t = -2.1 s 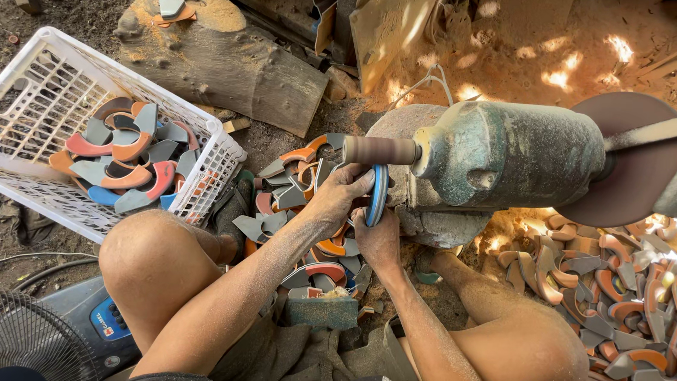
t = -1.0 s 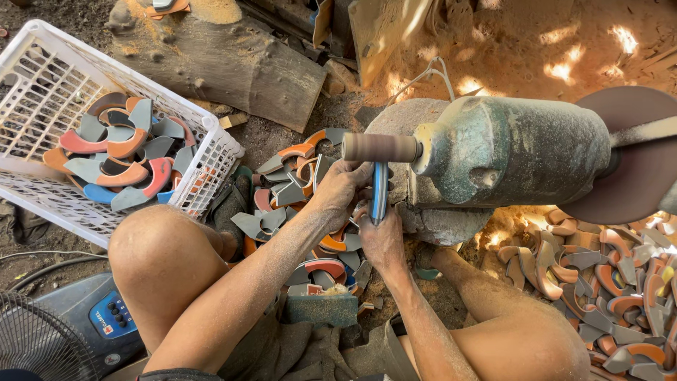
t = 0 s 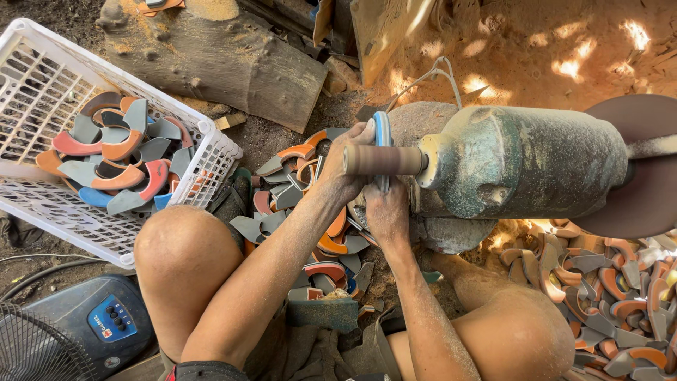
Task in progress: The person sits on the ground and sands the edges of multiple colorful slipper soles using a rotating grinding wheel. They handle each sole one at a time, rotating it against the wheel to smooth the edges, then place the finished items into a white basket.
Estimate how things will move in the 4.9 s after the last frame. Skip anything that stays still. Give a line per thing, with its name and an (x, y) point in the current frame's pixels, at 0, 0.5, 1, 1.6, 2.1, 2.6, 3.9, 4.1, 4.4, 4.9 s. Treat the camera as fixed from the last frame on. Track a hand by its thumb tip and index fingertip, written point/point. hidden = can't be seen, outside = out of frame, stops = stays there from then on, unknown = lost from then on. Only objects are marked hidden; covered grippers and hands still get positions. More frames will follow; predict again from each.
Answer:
blue and gray curved sole piece: (383, 151) (380, 197) (384, 212) (377, 208) (374, 203) (378, 151) (375, 218) (374, 215) (372, 213) (371, 205)
left hand: (369, 123)/(378, 126) (374, 170)/(377, 171) (381, 191)/(391, 177) (377, 185)/(381, 181) (365, 160)/(372, 158) (361, 116)/(367, 124) (370, 189)/(376, 179) (369, 185)/(373, 178) (368, 182)/(375, 175) (359, 158)/(367, 154)
right hand: (371, 185)/(371, 191) (366, 218)/(362, 213) (364, 229)/(363, 218) (332, 219)/(337, 205) (347, 214)/(341, 223) (357, 184)/(355, 190) (321, 230)/(316, 222) (318, 228)/(313, 226) (318, 226)/(312, 230) (333, 219)/(330, 218)

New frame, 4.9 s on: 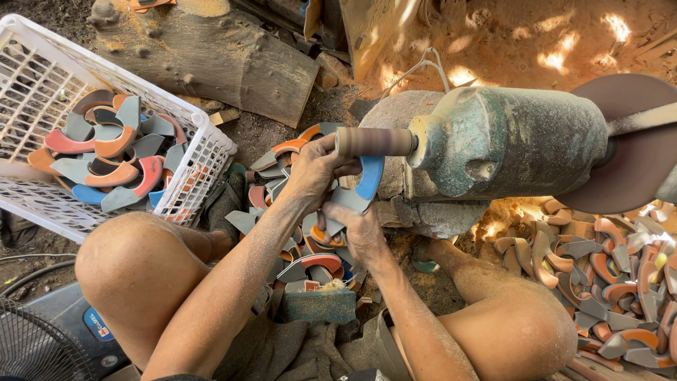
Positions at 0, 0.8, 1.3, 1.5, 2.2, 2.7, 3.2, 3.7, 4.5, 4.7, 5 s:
blue and gray curved sole piece: (364, 189) (365, 141) (372, 206) (373, 202) (380, 200) (382, 198) (383, 194) (381, 144) (383, 199) (384, 204) (385, 208)
left hand: (351, 144)/(359, 141) (347, 108)/(353, 115) (363, 173)/(370, 168) (359, 178)/(368, 158) (363, 175)/(376, 156) (364, 176)/(376, 156) (373, 149)/(383, 147) (368, 99)/(383, 103) (370, 157)/(383, 153) (368, 162)/(382, 155) (370, 184)/(385, 165)
right hand: (327, 203)/(323, 203) (341, 173)/(341, 176) (330, 231)/(327, 229) (357, 236)/(364, 212) (399, 207)/(393, 208) (402, 205)/(394, 195) (397, 195)/(385, 202) (392, 158)/(384, 161) (402, 200)/(391, 208) (403, 208)/(393, 217) (404, 216)/(393, 216)

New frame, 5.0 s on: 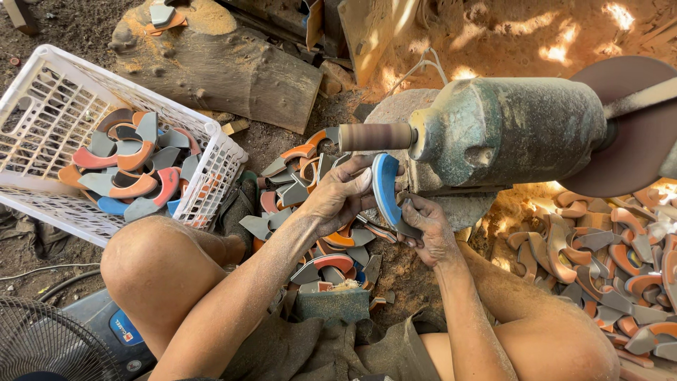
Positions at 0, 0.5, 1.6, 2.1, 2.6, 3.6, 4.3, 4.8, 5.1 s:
blue and gray curved sole piece: (387, 198) (383, 184) (382, 184) (389, 196) (385, 194) (375, 190) (377, 191) (358, 184) (371, 154)
left hand: (370, 173)/(385, 155) (368, 138)/(376, 138) (371, 149)/(379, 143) (378, 173)/(384, 154) (364, 165)/(374, 165) (367, 152)/(371, 156) (368, 149)/(380, 156) (345, 149)/(353, 138) (359, 160)/(369, 151)
right hand: (407, 206)/(397, 207) (394, 183)/(382, 198) (395, 185)/(383, 198) (405, 204)/(378, 199) (388, 186)/(383, 180) (383, 160)/(369, 174) (384, 168)/(370, 183) (354, 218)/(360, 222) (360, 193)/(368, 201)

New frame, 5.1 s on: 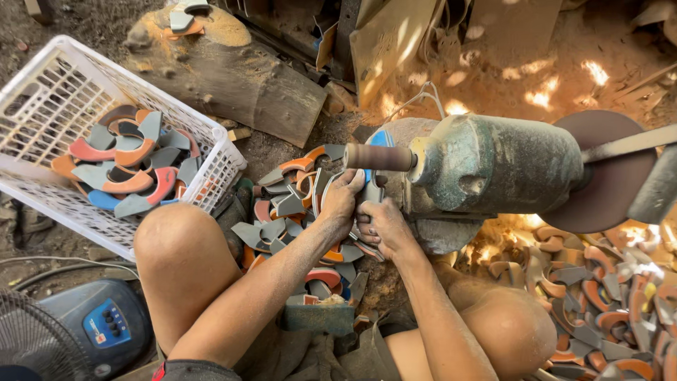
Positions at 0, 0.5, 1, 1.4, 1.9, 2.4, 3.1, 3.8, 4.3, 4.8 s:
blue and gray curved sole piece: (372, 173) (384, 145) (385, 144) (385, 144) (377, 171) (378, 167) (380, 168) (375, 194) (384, 165) (382, 176)
left hand: (361, 177)/(370, 170) (364, 149)/(373, 146) (372, 147)/(379, 138) (367, 159)/(373, 160) (374, 157)/(384, 159) (371, 165)/(375, 166) (372, 166)/(372, 166) (365, 182)/(376, 180) (370, 166)/(376, 162) (368, 175)/(377, 172)
right hand: (359, 209)/(367, 217) (365, 182)/(363, 170) (365, 174)/(364, 168) (365, 183)/(366, 177) (368, 195)/(364, 221) (372, 191)/(384, 197) (374, 190)/(386, 191) (381, 211)/(389, 215) (379, 185)/(387, 183) (385, 200)/(387, 202)

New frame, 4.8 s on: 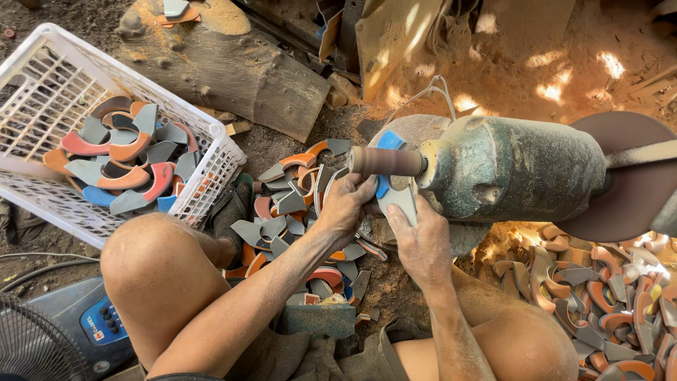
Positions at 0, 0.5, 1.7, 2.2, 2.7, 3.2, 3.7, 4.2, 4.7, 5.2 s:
blue and gray curved sole piece: (389, 180) (388, 179) (387, 194) (369, 211) (370, 189) (376, 165) (376, 197) (379, 171) (380, 170) (380, 186)
left hand: (375, 178)/(384, 174) (372, 170)/(381, 167) (371, 185)/(377, 183) (352, 194)/(356, 189) (352, 138)/(366, 134) (361, 108)/(374, 100) (375, 146)/(385, 146) (357, 115)/(370, 112) (357, 113)/(371, 108) (365, 131)/(378, 131)
right hand: (393, 207)/(395, 208) (394, 202)/(391, 198) (400, 215)/(395, 211) (380, 238)/(384, 233) (385, 206)/(365, 202) (390, 183)/(375, 174) (382, 214)/(367, 207) (394, 188)/(383, 179) (394, 186)/(386, 176) (385, 203)/(374, 194)

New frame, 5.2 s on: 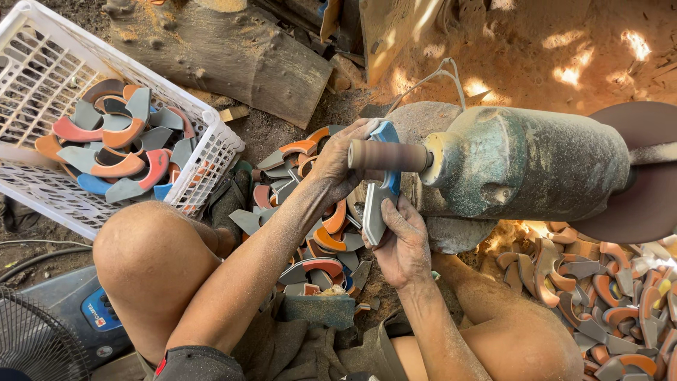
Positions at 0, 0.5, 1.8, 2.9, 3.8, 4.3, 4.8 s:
blue and gray curved sole piece: (386, 183) (387, 207) (379, 212) (399, 137) (400, 132) (397, 142) (383, 142)
left hand: (370, 125)/(384, 125) (380, 144)/(401, 157) (381, 167)/(392, 166) (374, 151)/(382, 143) (373, 147)/(379, 139) (372, 169)/(379, 164) (382, 160)/(385, 152)
right hand: (391, 202)/(380, 192) (387, 223)/(376, 208) (391, 189)/(377, 209) (361, 177)/(369, 186) (363, 171)/(368, 178) (363, 193)/(364, 197) (381, 182)/(389, 165)

